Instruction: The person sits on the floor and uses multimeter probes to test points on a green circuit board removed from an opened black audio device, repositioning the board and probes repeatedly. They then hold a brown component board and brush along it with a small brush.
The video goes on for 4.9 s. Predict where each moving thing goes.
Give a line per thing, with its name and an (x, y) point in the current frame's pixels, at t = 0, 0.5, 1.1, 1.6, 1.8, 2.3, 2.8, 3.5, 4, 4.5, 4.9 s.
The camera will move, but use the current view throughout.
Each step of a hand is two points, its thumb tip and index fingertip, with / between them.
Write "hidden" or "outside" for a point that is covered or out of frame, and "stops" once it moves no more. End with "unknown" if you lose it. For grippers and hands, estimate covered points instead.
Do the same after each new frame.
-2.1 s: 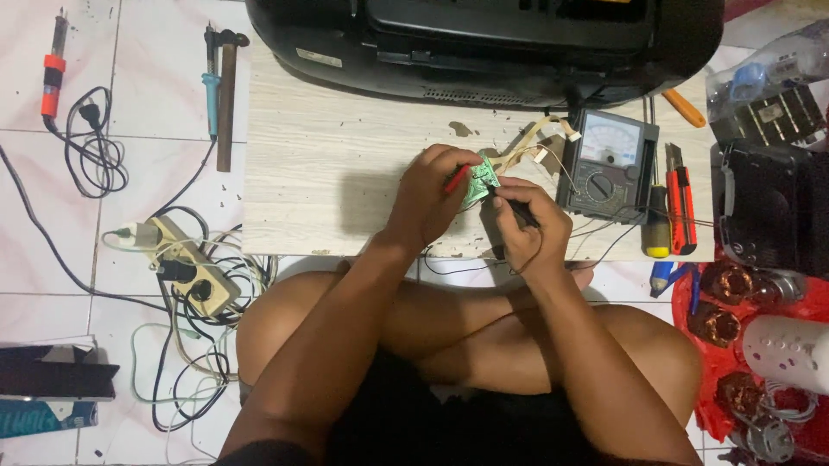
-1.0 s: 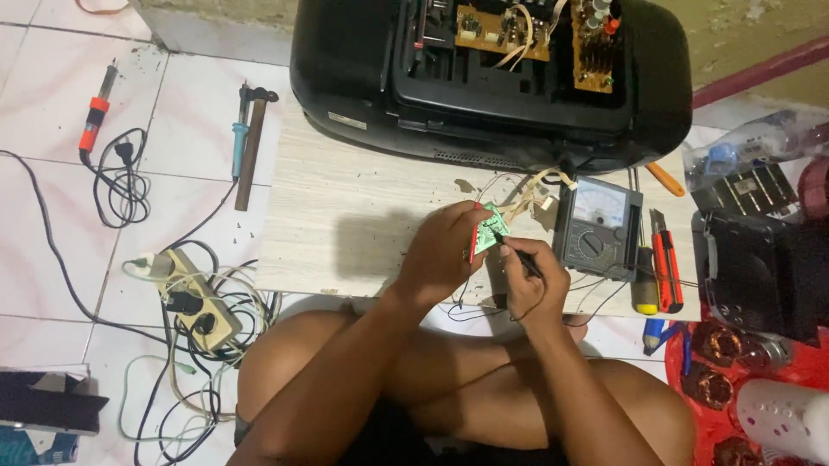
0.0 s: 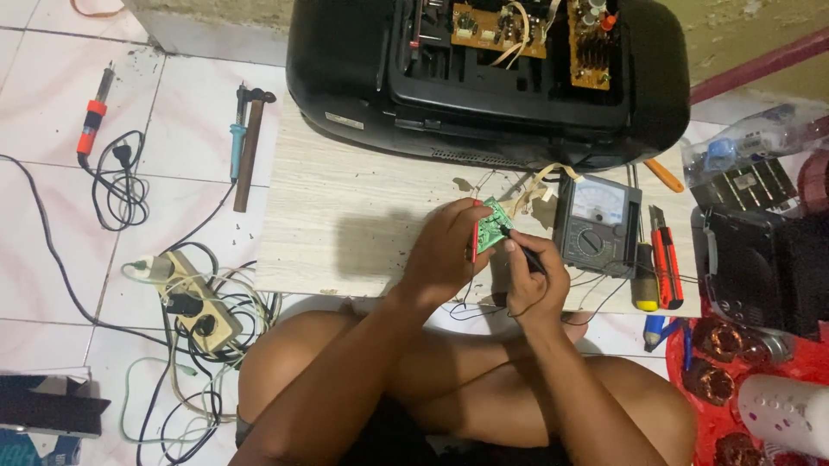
red multimeter probe: (475, 238) (477, 242) (479, 247) (472, 245) (470, 243) (461, 232) (459, 228) (458, 227) (465, 235) (473, 234) (463, 233)
black multimeter probe: (528, 255) (538, 256) (538, 253) (540, 257) (539, 257) (543, 253) (541, 254) (549, 249) (534, 260) stops
left hand: (489, 254)/(491, 209) (494, 254)/(494, 211) (498, 261)/(496, 217) (497, 239)/(489, 218) (495, 231)/(490, 216) (481, 227)/(477, 205) (475, 225)/(475, 199) (484, 246)/(477, 199) (478, 264)/(489, 207) (488, 254)/(494, 206) (478, 227)/(485, 201)
right hand: (512, 243)/(513, 237) (518, 244)/(521, 235) (517, 237)/(531, 231) (509, 244)/(524, 239) (505, 246)/(520, 239) (521, 240)/(534, 237) (516, 239)/(529, 233) (533, 235)/(537, 225) (515, 246)/(517, 240) (512, 250)/(516, 247) (513, 250)/(514, 248)

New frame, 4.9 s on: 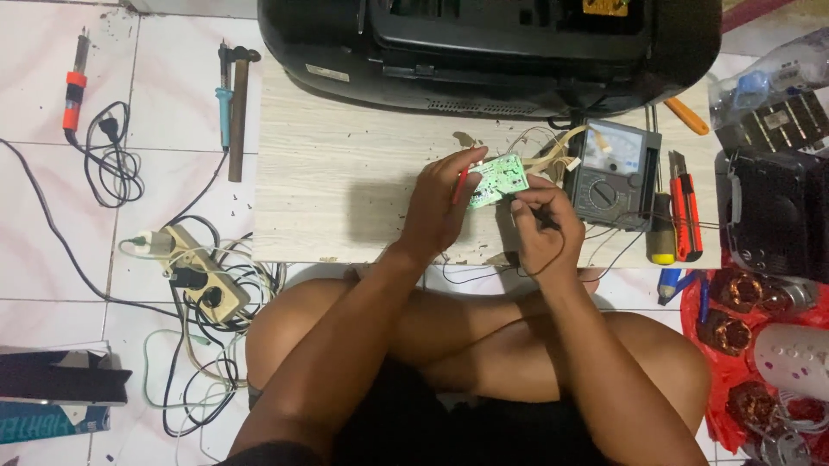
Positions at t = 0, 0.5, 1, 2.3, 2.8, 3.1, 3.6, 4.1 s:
left hand: (478, 176)/(485, 146) (481, 175)/(483, 168) (483, 181)/(483, 182) (478, 172)/(480, 168) (475, 171)/(477, 172) (478, 183)/(476, 178) (477, 184)/(473, 184) (475, 179)/(475, 175)

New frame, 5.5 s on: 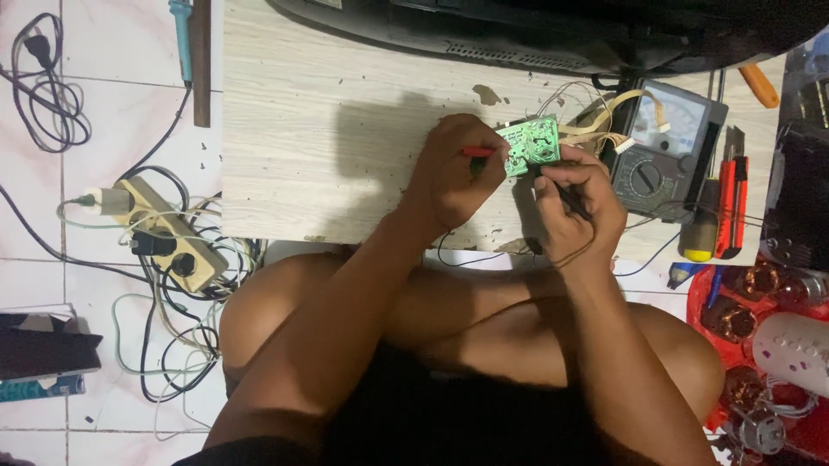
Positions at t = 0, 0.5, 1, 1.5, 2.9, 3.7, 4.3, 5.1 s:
green and brown circuit board with ribbon cables: (526, 146) (529, 147) (529, 149) (533, 148) (537, 154) (547, 150) (644, 126) (561, 142)
left hand: (507, 149)/(510, 147) (508, 152)/(505, 156) (507, 157)/(508, 152) (510, 157)/(509, 153) (505, 151)/(505, 146) (508, 154)/(517, 143) (513, 142)/(508, 143) (519, 147)/(524, 138)

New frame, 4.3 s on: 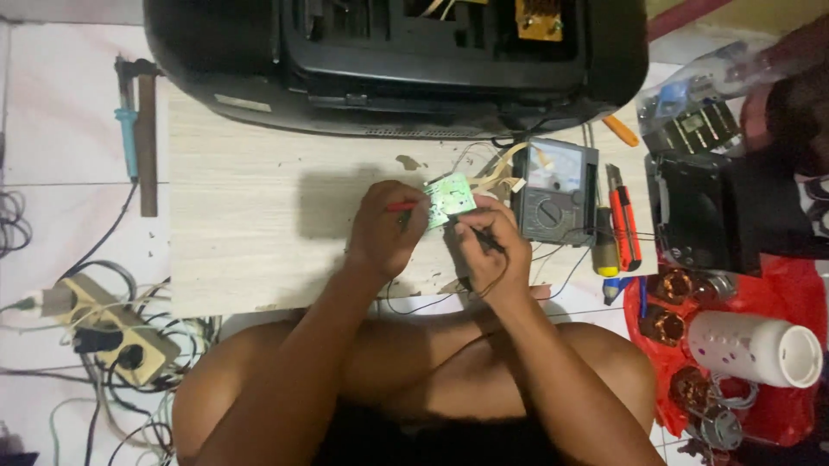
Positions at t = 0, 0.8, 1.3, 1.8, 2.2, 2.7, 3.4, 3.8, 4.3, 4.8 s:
green and brown circuit board with ribbon cables: (446, 199) (402, 214) (407, 215) (415, 216) (428, 223) (520, 361) (559, 281) (559, 281) (559, 281) (543, 286)
red multimeter probe: (402, 206) (395, 213) (398, 214) (402, 214) (406, 217) (429, 262) (452, 310) (484, 224) (455, 257) (562, 294)
black multimeter probe: (484, 238) (488, 241) (491, 241) (493, 240) (489, 238) (496, 250) (504, 264) (531, 177) (485, 219) (514, 222)
left hand: (424, 203)/(424, 204) (428, 207)/(432, 200) (431, 210)/(432, 200) (433, 209)/(435, 203) (431, 208)/(431, 212) (502, 358)/(491, 331) (434, 281)/(443, 256) (468, 213)/(458, 169) (438, 229)/(416, 205) (483, 260)/(481, 204)
right hand: (458, 225)/(461, 223) (459, 228)/(462, 227) (461, 228)/(465, 224) (464, 227)/(467, 225) (462, 228)/(463, 227) (525, 349)/(527, 335) (517, 295)/(509, 283) (540, 203)/(540, 181) (496, 247)/(491, 230) (524, 271)/(533, 227)

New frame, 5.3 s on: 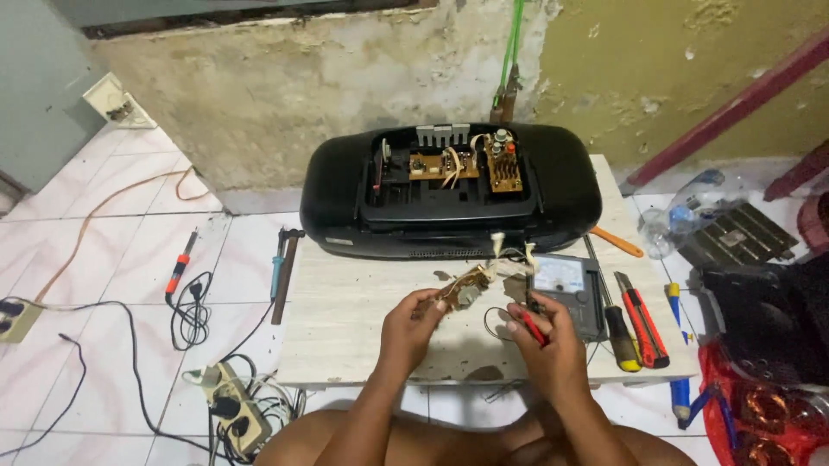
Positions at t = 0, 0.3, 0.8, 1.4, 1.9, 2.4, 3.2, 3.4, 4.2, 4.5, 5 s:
green and brown circuit board with ribbon cables: (457, 289) (474, 313) (473, 317) (482, 307) (435, 290) (419, 280) (443, 278) (439, 276) (442, 253) (454, 246) (442, 241)
red multimeter probe: (532, 328) (520, 317) (519, 311) (515, 316) hidden hidden (404, 393) stops
black multimeter probe: (535, 308) (530, 312) hidden hidden hidden (482, 395) stops
small orange-handled brush: (613, 239) (613, 239) (613, 239) (613, 239) (613, 239) (613, 239) (605, 245) (613, 242) (602, 297) (487, 294) (500, 274)
left hand: (443, 307)/(442, 297) (457, 324)/(455, 312) (447, 316)/(461, 313) (462, 324)/(467, 315) (417, 310)/(429, 289) (407, 308)/(417, 281) (418, 301)/(436, 271) (418, 303)/(433, 265) (428, 273)/(448, 239) (439, 277)/(460, 243) (428, 265)/(444, 233)
right hand: (512, 330)/(534, 298) (507, 320)/(526, 295) (507, 318)/(525, 298) (487, 319)/(523, 285) (483, 350)/(477, 349) (514, 347)/(506, 345) (616, 270)/(624, 269) (618, 267)/(633, 257) (650, 321)/(658, 306) (515, 325)/(517, 314) (520, 308)/(522, 295)

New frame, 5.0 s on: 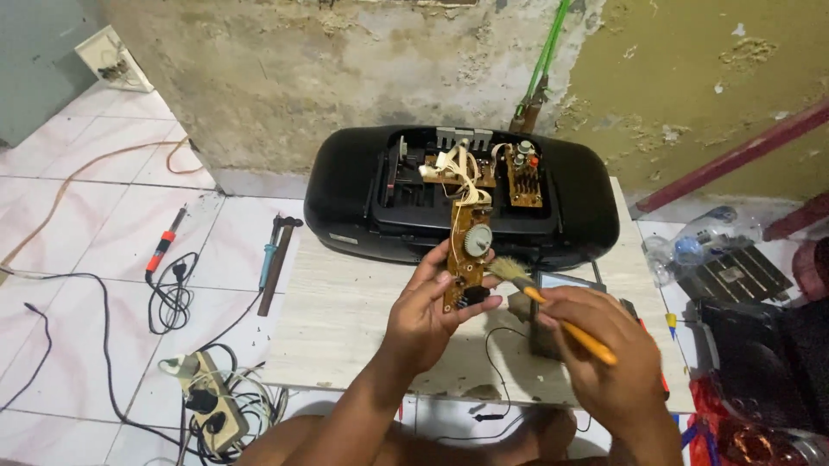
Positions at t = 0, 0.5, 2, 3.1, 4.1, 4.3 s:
green and brown circuit board with ribbon cables: (469, 255) (474, 258) (480, 265) stops
small orange-handled brush: (553, 309) (543, 328) (556, 328) (561, 324) (557, 322) (571, 323)
left hand: (443, 275)/(462, 240) (451, 279)/(466, 242) (459, 285)/(473, 249) (466, 289)/(479, 252) (464, 288)/(475, 251) (462, 291)/(471, 253)
right hand: (543, 328)/(546, 314) (529, 355)/(527, 341) (529, 357)/(530, 334) (534, 343)/(537, 329) (531, 343)/(534, 329) (544, 341)/(552, 329)

